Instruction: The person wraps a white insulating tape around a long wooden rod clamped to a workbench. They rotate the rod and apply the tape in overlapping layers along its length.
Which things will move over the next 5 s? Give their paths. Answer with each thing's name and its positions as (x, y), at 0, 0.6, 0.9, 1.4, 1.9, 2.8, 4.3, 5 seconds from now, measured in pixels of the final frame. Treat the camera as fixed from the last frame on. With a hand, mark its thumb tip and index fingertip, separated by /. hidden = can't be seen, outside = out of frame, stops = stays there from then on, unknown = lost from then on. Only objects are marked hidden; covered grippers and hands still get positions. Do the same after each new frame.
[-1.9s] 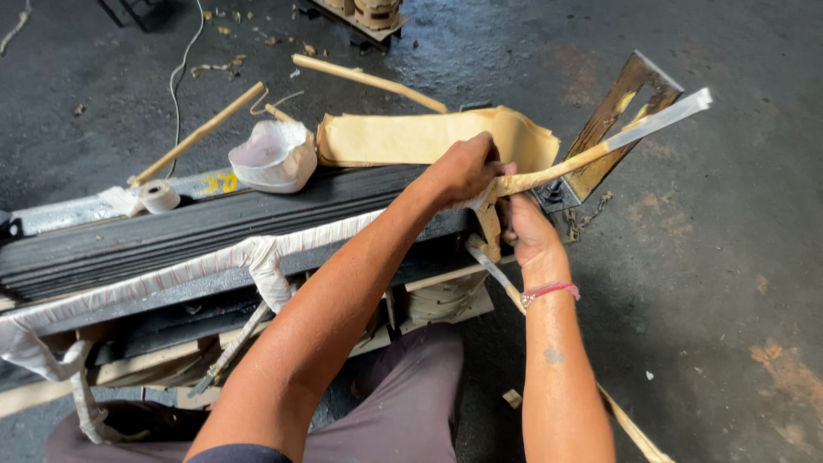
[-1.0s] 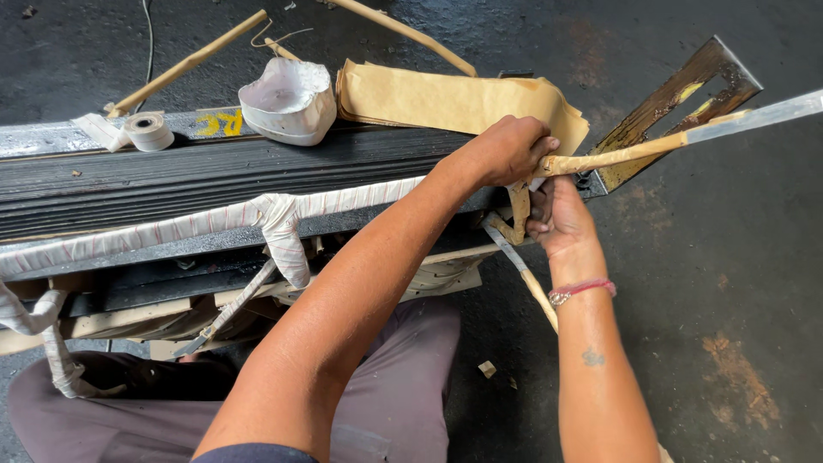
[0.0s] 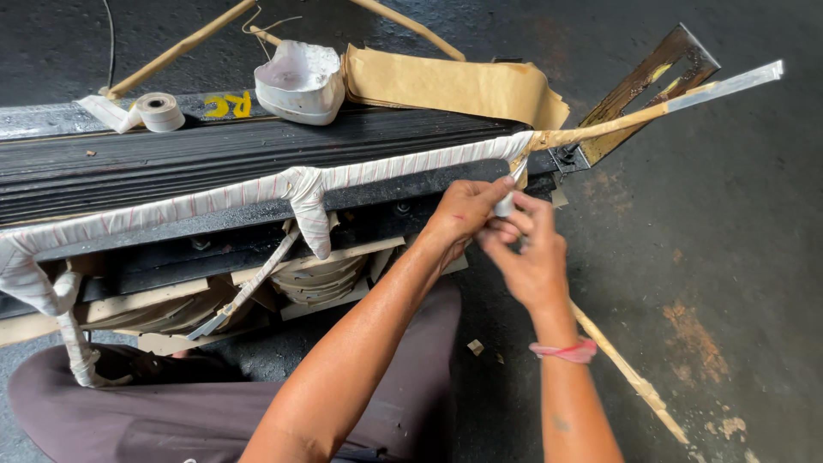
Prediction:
small white tape roll: (505, 206) (494, 215) (494, 217) (511, 196) (496, 182) hidden (495, 222) (495, 206)
thin paper-wrapped rod with bare metal end: (590, 329) (589, 332) (557, 337) (550, 318) (543, 297) stops
left hand: (514, 185)/(522, 211) (502, 194)/(506, 218) (500, 196)/(508, 216) (503, 178)/(510, 187) (507, 175)/(502, 184) (519, 172)/(519, 169) (508, 216)/(500, 226) (510, 200)/(492, 203)
right hand: (488, 234)/(519, 198) (536, 253)/(531, 275) (522, 266)/(515, 272) (509, 207)/(519, 201) (520, 202)/(526, 193) (542, 169)/(531, 174) (531, 236)/(527, 231) (524, 192)/(520, 174)

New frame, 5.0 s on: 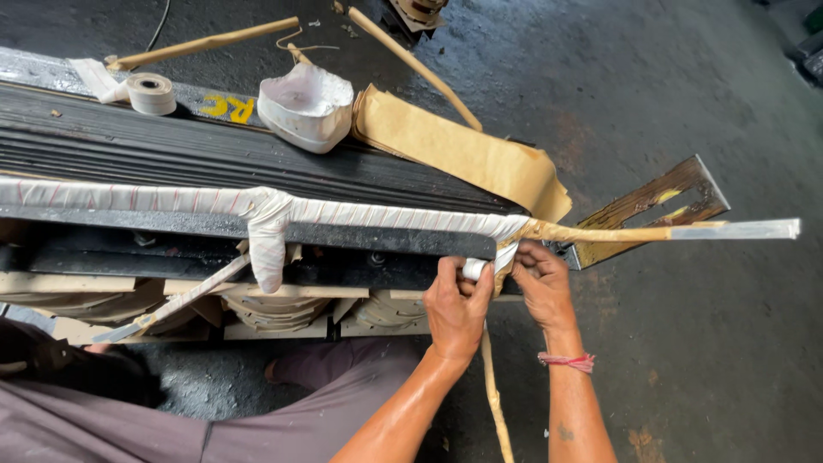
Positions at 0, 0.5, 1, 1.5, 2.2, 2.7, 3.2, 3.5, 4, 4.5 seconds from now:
small white tape roll: (475, 269) (479, 260) (501, 256) (497, 258) (521, 299) (512, 298) (495, 302) (490, 300) (477, 306) hidden
thin paper-wrapped rod with bare metal end: (490, 379) (490, 379) (490, 379) (490, 379) (490, 379) (503, 397) (482, 398) (452, 400) stops
left hand: (492, 267)/(473, 265) (486, 268)/(472, 246) (503, 268)/(499, 255) (485, 289)/(502, 246) (484, 316)/(491, 303) (505, 390)/(493, 377) (488, 305)/(486, 287) (496, 301)/(486, 290) (481, 302)/(479, 294) (483, 288)/(481, 284)
right hand: (508, 263)/(509, 243) (493, 262)/(483, 249) (516, 258)/(504, 245) (519, 260)/(511, 251) (520, 305)/(539, 292) (511, 302)/(526, 290) (498, 301)/(511, 293) (488, 311)/(502, 300) (491, 326)/(498, 309) (495, 304)/(479, 293)

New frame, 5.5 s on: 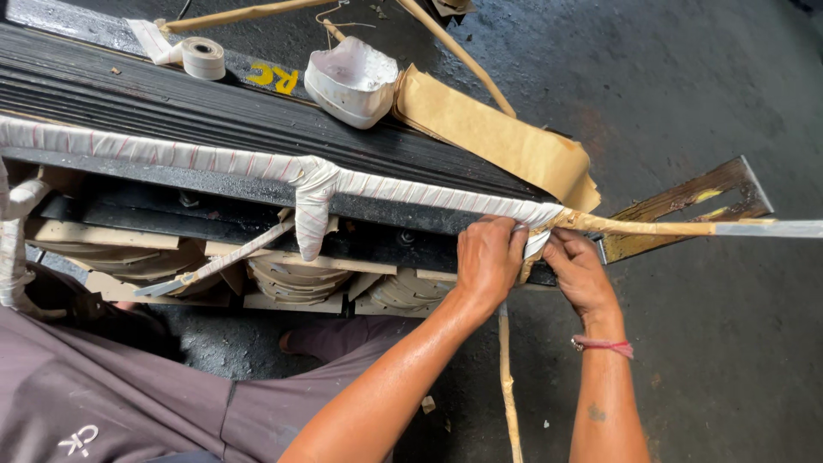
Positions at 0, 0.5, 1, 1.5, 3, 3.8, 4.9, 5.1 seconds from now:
thin paper-wrapped rod with bare metal end: (505, 364) (505, 364) (505, 364) (505, 364) (505, 364) (483, 269) (449, 366) (448, 367)
left hand: (525, 225)/(515, 231) (508, 253)/(512, 239) (499, 260)/(502, 251) (500, 272)/(505, 250) (469, 277)/(471, 268) (455, 272)/(473, 252) (470, 271)/(476, 257) (468, 273)/(476, 260)
right hand: (542, 245)/(538, 223) (546, 245)/(553, 222) (517, 280)/(529, 270) (515, 286)/(523, 274) (500, 284)/(527, 287) (513, 293)/(506, 301) (500, 262)/(525, 268) (503, 262)/(521, 267)

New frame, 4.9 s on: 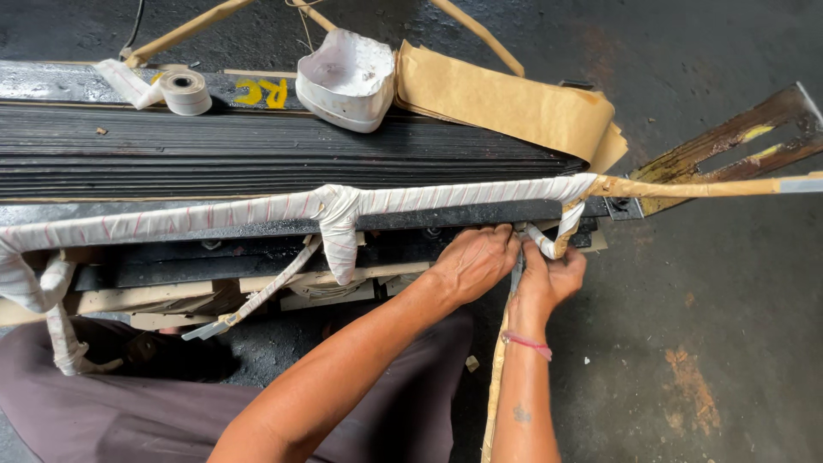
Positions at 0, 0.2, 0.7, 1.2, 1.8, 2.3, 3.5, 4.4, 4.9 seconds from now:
left hand: (502, 257)/(507, 240) (501, 259)/(507, 244) (516, 258)/(527, 236) (543, 250)/(551, 224) (530, 251)/(556, 217) (530, 252)/(567, 221) (530, 252)/(574, 225) (523, 246)/(528, 235) (522, 242)/(521, 234)
right hand: (531, 239)/(557, 242) (533, 240)/(553, 241) (567, 266)/(589, 265) (559, 238)/(555, 221) (557, 235)/(554, 217) (561, 236)/(559, 216) (563, 241)/(568, 215) (556, 258)/(564, 246) (546, 253)/(561, 244)

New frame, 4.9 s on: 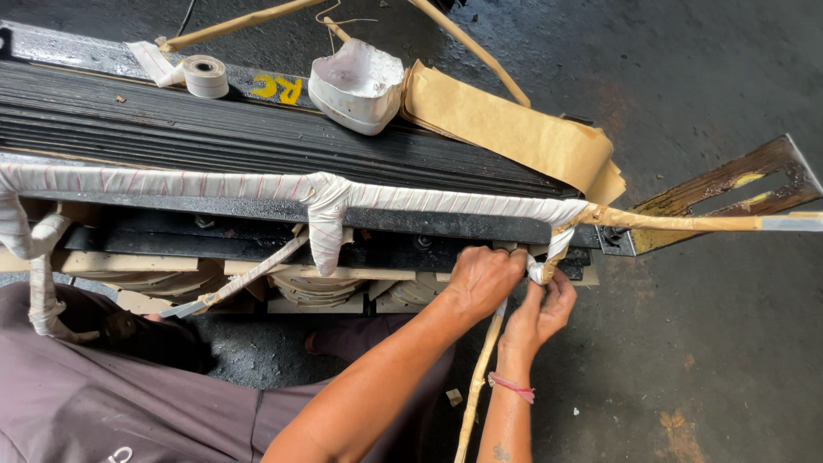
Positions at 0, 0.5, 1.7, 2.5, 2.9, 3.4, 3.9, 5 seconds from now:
small white tape roll: hidden (530, 287) hidden (488, 283) (520, 268) hidden hidden (523, 281)
left hand: (513, 263)/(512, 256) (514, 264)/(514, 262) (509, 271)/(505, 296) (465, 299)/(478, 263) (495, 283)/(517, 257) (521, 251)/(534, 229) (524, 245)/(539, 231) (524, 300)/(511, 275)
right hand: (536, 276)/(552, 269) (527, 288)/(542, 281) (506, 279)/(509, 285) (503, 279)/(493, 272) (519, 268)/(508, 256) (553, 266)/(558, 258) (543, 252)/(552, 216) (538, 280)/(536, 289)

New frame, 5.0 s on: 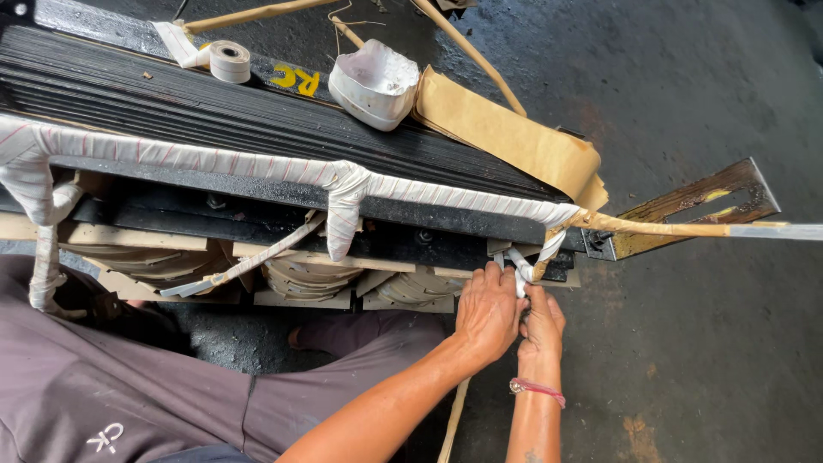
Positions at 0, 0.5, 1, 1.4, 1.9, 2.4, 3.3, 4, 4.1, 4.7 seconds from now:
small white tape roll: (521, 286) (521, 283) (522, 279) (522, 277) (528, 271) (536, 265) hidden hidden hidden (515, 287)
left hand: (523, 302)/(512, 277) (524, 294)/(516, 282) (520, 281)/(511, 280) (528, 282)/(516, 269) (529, 276)/(529, 253) (528, 268)/(533, 253) (524, 283)/(543, 261) (541, 310)/(533, 314) (538, 298)/(525, 302) (519, 299)/(518, 280)
right hand: (533, 287)/(530, 296) (535, 287)/(525, 288) (535, 276)/(522, 276) (539, 295)/(517, 277) (557, 279)/(545, 270) (549, 273)/(543, 263) (543, 273)/(541, 264) (550, 318)/(526, 327) (539, 306)/(522, 318) (529, 293)/(515, 289)

